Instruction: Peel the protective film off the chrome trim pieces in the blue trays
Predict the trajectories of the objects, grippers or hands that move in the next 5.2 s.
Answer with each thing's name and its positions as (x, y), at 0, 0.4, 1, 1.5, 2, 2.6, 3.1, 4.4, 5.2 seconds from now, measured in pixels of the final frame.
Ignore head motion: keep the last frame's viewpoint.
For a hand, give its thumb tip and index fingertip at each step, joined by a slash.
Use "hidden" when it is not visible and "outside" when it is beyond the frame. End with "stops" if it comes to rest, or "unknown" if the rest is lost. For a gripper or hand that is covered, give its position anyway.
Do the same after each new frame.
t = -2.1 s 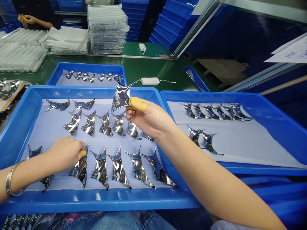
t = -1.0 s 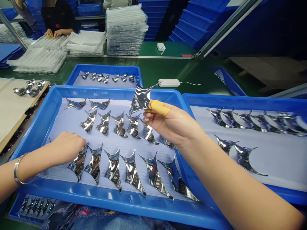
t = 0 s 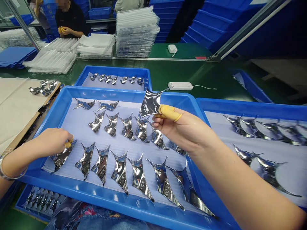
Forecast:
chrome trim piece: (151, 103) (150, 105) (110, 130) (119, 144) (120, 145) (126, 163) (129, 164) (132, 148) (130, 155)
chrome trim piece: (63, 157) (70, 160) hidden hidden hidden hidden hidden hidden hidden
right hand: (153, 107)/(162, 111) (154, 108)/(162, 113) (132, 149)/(128, 152) (128, 164)/(126, 165) (129, 171)/(129, 171) (125, 169)/(132, 172) (133, 169)/(126, 167) (146, 139)/(144, 149) (135, 144)/(141, 153)

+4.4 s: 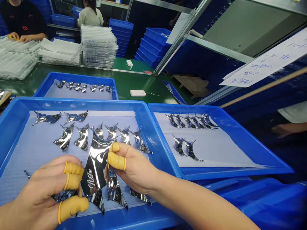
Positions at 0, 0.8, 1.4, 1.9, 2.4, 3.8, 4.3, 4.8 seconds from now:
chrome trim piece: (96, 165) (94, 174) (94, 168) (89, 170) (94, 166) hidden hidden hidden
chrome trim piece: (140, 141) (140, 141) (140, 141) (140, 141) (140, 141) (140, 141) (137, 139) (142, 129)
left hand: (85, 203)/(87, 197) (81, 179)/(82, 191) (86, 171)/(89, 182) (77, 178)/(84, 179) (74, 195)/(78, 202) unknown
right hand: (104, 157)/(108, 163) (95, 164)/(106, 168) (96, 174)/(96, 173) (93, 175)/(101, 173) (94, 170)/(91, 173) (101, 156)/(95, 151) (135, 140)/(137, 138) (149, 138)/(140, 134)

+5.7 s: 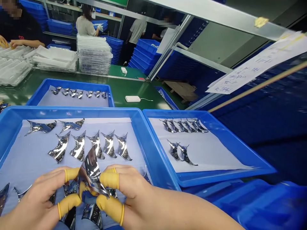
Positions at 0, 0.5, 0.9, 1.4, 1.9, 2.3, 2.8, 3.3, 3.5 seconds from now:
chrome trim piece: (91, 174) (91, 193) (91, 176) (93, 176) (92, 173) (89, 173) (85, 182) (77, 190) (79, 180)
left hand: (78, 193)/(85, 174) (77, 183)/(84, 171) (81, 204)/(83, 187) (77, 194)/(78, 204) (76, 198)/(82, 202) (73, 202)/(74, 201) (68, 214)/(77, 193) (71, 187)/(73, 201) (74, 180)/(76, 191)
right hand: (99, 199)/(93, 202) (97, 199)/(91, 209) (94, 194)/(96, 197) (96, 187)/(104, 179) (99, 175)/(105, 171) (94, 163)/(101, 171) (83, 176)/(86, 178) (82, 180)/(91, 180) (85, 178)/(92, 178)

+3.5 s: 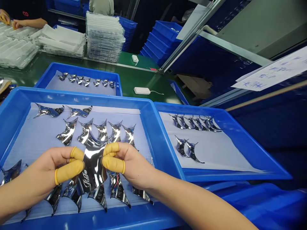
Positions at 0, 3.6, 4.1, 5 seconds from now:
chrome trim piece: (93, 165) (147, 134) stops
chrome trim piece: (129, 135) (103, 152) (104, 167) (104, 175)
left hand: (87, 164)/(88, 175) (90, 187)/(93, 154) (87, 183)/(93, 163) (82, 174)/(91, 158)
right hand: (101, 164)/(103, 164) (102, 169)/(111, 169) (104, 186)/(108, 187) (105, 184)/(109, 185)

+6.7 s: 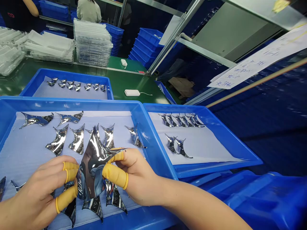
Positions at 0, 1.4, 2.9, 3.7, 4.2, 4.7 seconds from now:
chrome trim piece: (93, 165) (86, 169) (79, 177) (78, 187) (78, 187) (84, 186)
left hand: (71, 180)/(72, 193) (69, 171)/(81, 174) (68, 209)/(61, 208) (74, 192)/(69, 199) (70, 198)/(71, 199) (72, 191)/(68, 194)
right hand: (97, 172)/(102, 176) (88, 163)/(101, 166) (79, 188)/(90, 181) (79, 183)/(89, 181) (82, 189)/(92, 183) (89, 198)/(92, 188)

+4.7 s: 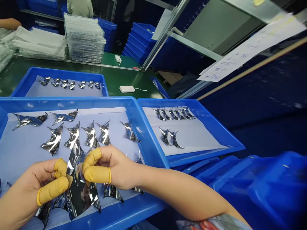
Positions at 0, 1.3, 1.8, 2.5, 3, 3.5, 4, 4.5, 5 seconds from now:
chrome trim piece: (79, 179) hidden (118, 132) stops
chrome trim piece: (104, 133) hidden hidden (78, 160) (82, 162) (84, 176) (85, 161) (85, 159) (86, 156)
right hand: (82, 186)/(86, 179) (107, 136)/(101, 136) unknown

